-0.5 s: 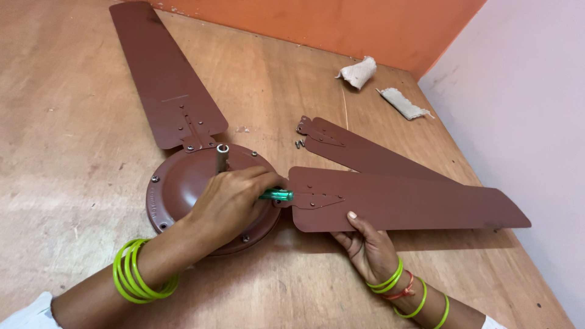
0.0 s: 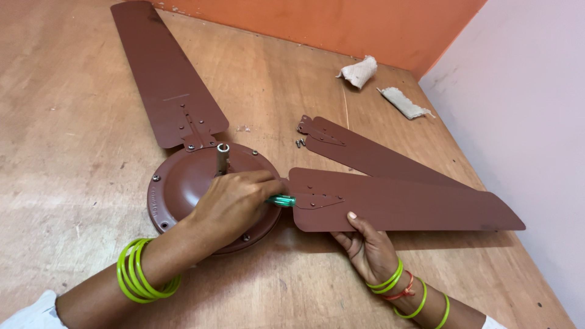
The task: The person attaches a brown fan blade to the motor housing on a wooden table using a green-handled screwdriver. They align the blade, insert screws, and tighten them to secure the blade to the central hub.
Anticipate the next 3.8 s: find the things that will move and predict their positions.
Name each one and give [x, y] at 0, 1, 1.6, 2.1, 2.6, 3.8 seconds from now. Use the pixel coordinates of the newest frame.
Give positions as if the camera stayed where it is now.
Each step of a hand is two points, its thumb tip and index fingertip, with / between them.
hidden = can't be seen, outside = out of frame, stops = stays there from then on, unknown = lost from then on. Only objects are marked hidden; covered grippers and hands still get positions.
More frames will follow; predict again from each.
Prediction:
left hand: [264, 194]/[282, 186] [268, 197]/[276, 194] [275, 200]/[277, 194] [279, 198]/[280, 186] [274, 196]/[282, 188] [270, 196]/[281, 188]

